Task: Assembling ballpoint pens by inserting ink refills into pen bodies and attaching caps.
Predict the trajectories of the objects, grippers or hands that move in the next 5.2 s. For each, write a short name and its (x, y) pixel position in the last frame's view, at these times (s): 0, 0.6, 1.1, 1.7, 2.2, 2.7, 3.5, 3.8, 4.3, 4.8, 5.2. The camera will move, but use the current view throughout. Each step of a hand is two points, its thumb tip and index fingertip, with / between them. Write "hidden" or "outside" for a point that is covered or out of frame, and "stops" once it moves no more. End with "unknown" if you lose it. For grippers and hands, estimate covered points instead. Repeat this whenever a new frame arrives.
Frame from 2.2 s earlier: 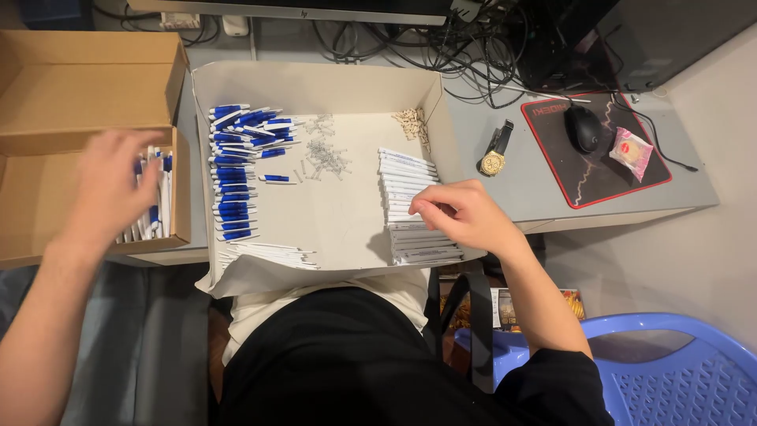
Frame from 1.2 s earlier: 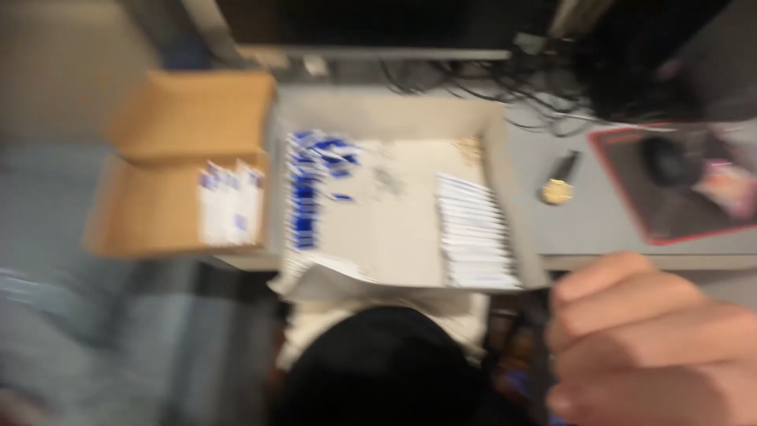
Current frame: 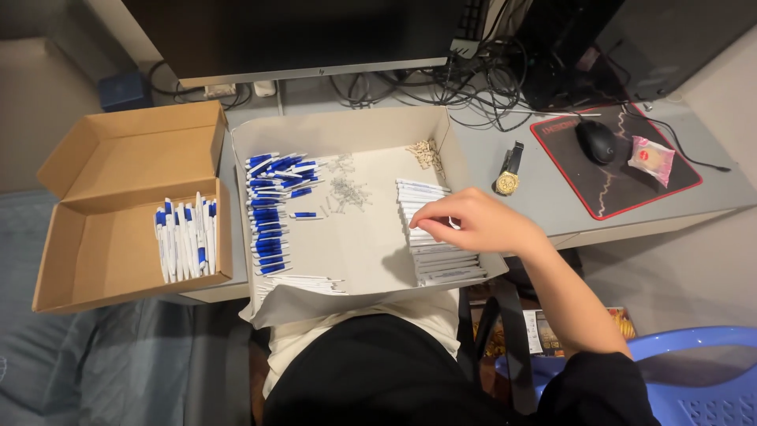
thin white ink refill: hidden hidden hidden (328, 262) (336, 241) stops
right hand: (422, 221)/(413, 228) (426, 236)/(413, 236) (426, 240)/(419, 239) (424, 235)/(417, 232) (424, 227)/(420, 226) (422, 214)/(419, 216) (418, 201)/(419, 210) (420, 213)/(417, 220) (414, 212)/(413, 215) (414, 209)/(415, 215) (420, 203)/(417, 209)

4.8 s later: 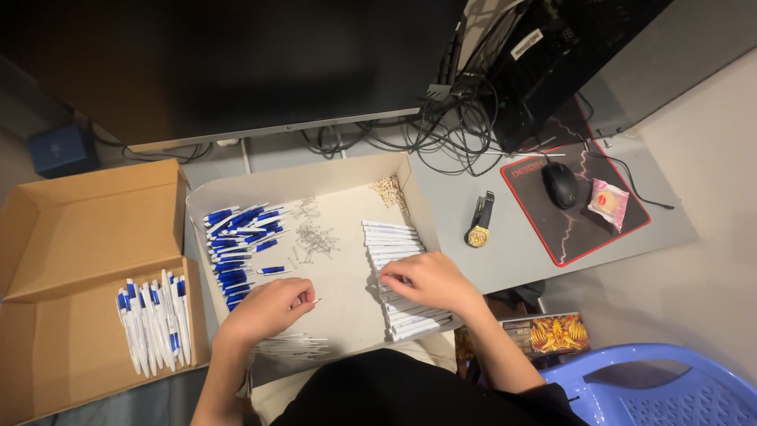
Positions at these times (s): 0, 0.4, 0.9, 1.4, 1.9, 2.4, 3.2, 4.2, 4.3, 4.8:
thin white ink refill: (310, 303) (310, 304) (311, 302) (309, 304) (303, 258) (304, 254) hidden hidden hidden hidden
left hand: (309, 308)/(303, 312) (308, 308)/(304, 310) (310, 306)/(307, 309) (308, 309)/(303, 311) (300, 262)/(301, 263) (302, 264)/(302, 256) (304, 259)/(305, 256) (309, 244)/(309, 238) stops
right hand: (385, 280)/(386, 282) (391, 275)/(388, 277) (389, 267)/(387, 268) stops

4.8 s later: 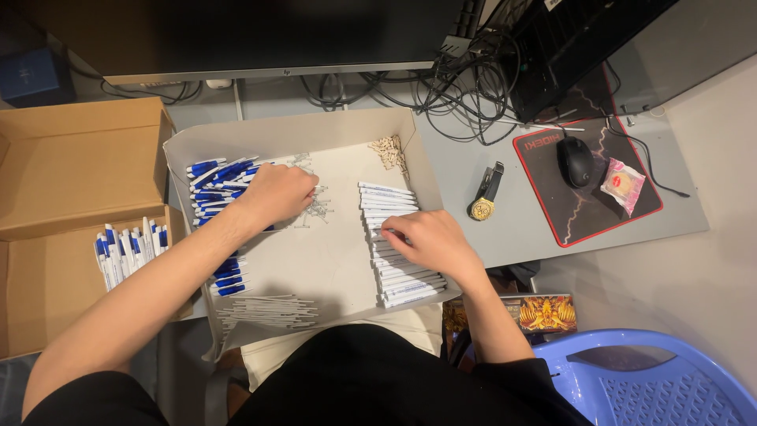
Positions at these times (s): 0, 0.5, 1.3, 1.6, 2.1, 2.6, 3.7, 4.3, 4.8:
thin white ink refill: hidden hidden hidden hidden (308, 158) (308, 164) (290, 164) (285, 159) (284, 166)
left hand: (306, 199)/(301, 198) (304, 197)/(293, 195) (301, 186)/(295, 190) (301, 180)/(298, 184) (312, 169)/(309, 165) (318, 173)/(319, 175) (304, 171)/(308, 174) (303, 171)/(303, 171) (313, 184)/(314, 182)
right hand: (390, 232)/(390, 235) (391, 232)/(389, 235) (391, 232)/(388, 234) (392, 232)/(391, 233) (379, 206)/(370, 202) (335, 179)/(323, 170) (330, 175)/(326, 174) (332, 171)/(330, 167) (331, 171)/(330, 166)

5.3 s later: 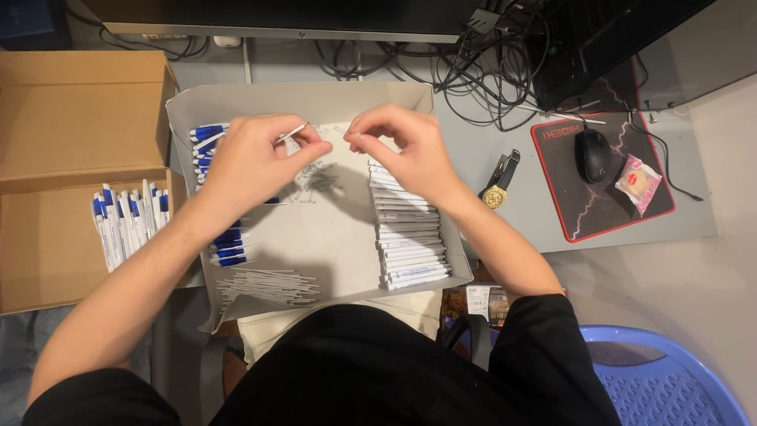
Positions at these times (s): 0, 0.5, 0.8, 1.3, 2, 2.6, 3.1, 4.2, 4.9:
thin white ink refill: (291, 134) (290, 132) (300, 141) (323, 163) (332, 175) (319, 185) (315, 186) (325, 189) (348, 204)
small metal spring: (348, 135) (335, 143) (337, 129) (346, 158) (346, 176) (331, 186) (325, 187) (339, 191) (357, 204)
left hand: (315, 153)/(312, 155) (302, 150)/(294, 152) (304, 136)/(313, 133) (321, 164)/(332, 164) (333, 175)/(334, 177) (305, 181)/(306, 187) (303, 187)/(310, 187) (319, 190)/(313, 197) (338, 204)/(325, 211)
right hand: (354, 138)/(351, 137) (340, 148)/(336, 142) (350, 138)/(335, 130) (358, 160)/(350, 161) (358, 187)/(347, 169) (390, 254)/(382, 253) (394, 254)/(392, 255) (381, 221)/(372, 215) (371, 215)/(367, 204)

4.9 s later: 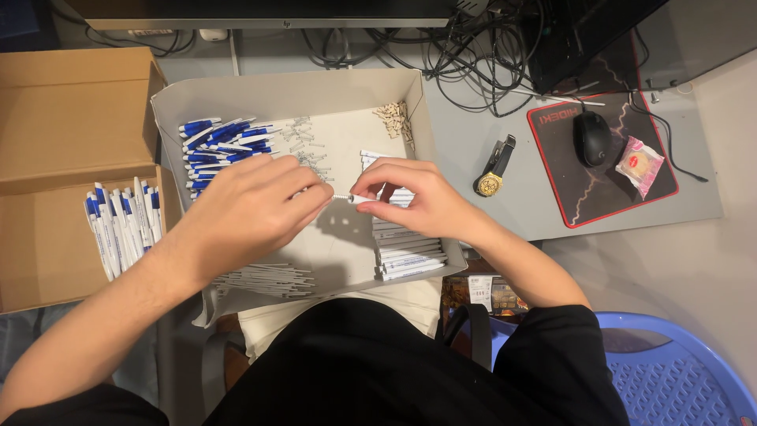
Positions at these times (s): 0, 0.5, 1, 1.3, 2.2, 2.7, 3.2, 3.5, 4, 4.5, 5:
white pen barrel: (364, 200) (371, 208) (349, 221) (349, 224) (352, 228) (351, 231) (352, 204) (359, 188) (362, 187) (367, 193) (370, 198)
left hand: (322, 197)/(310, 204) (344, 217)/(343, 215) (341, 174)/(336, 163) (366, 133)/(364, 130) (382, 118)/(380, 126) (375, 116)/(378, 126) (351, 120)/(345, 122) (334, 153)/(330, 158) (329, 172)/(331, 182) (338, 186)/(341, 196) (337, 195)/(340, 204)
right hand: (357, 207)/(353, 196) (347, 216)/(346, 215) (348, 230)/(347, 224) (351, 230)/(350, 223) (353, 234)/(346, 230) (354, 237)/(346, 233) (354, 212)/(340, 204) (359, 197)/(347, 186) (361, 193)/(352, 185) (359, 200)/(355, 197) (358, 202)/(357, 201)

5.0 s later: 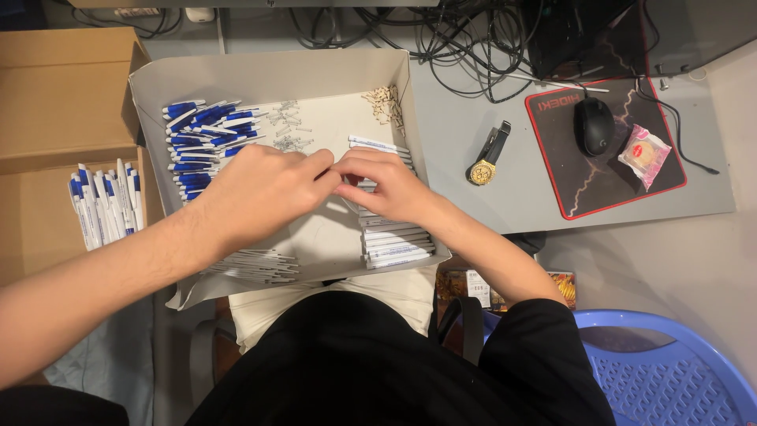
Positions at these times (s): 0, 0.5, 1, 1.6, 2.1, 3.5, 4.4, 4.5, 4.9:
white pen barrel: (344, 181) (336, 182) (333, 188) stops
blue and white pen cap: (244, 179) (244, 179) (244, 179) (244, 179) (244, 179) (280, 174) (309, 188) stops
left hand: (309, 177)/(312, 186) (319, 180)/(314, 187) (329, 190)/(321, 186) (248, 159)/(245, 150) (231, 180)/(234, 167) (266, 175)/(270, 165) (288, 189)/(299, 177) (287, 187)/(298, 177) (296, 192)/(304, 181)
right hand: (331, 185)/(330, 184) (328, 186)/(325, 181) (330, 191)/(320, 188) (326, 197)/(315, 192) stops

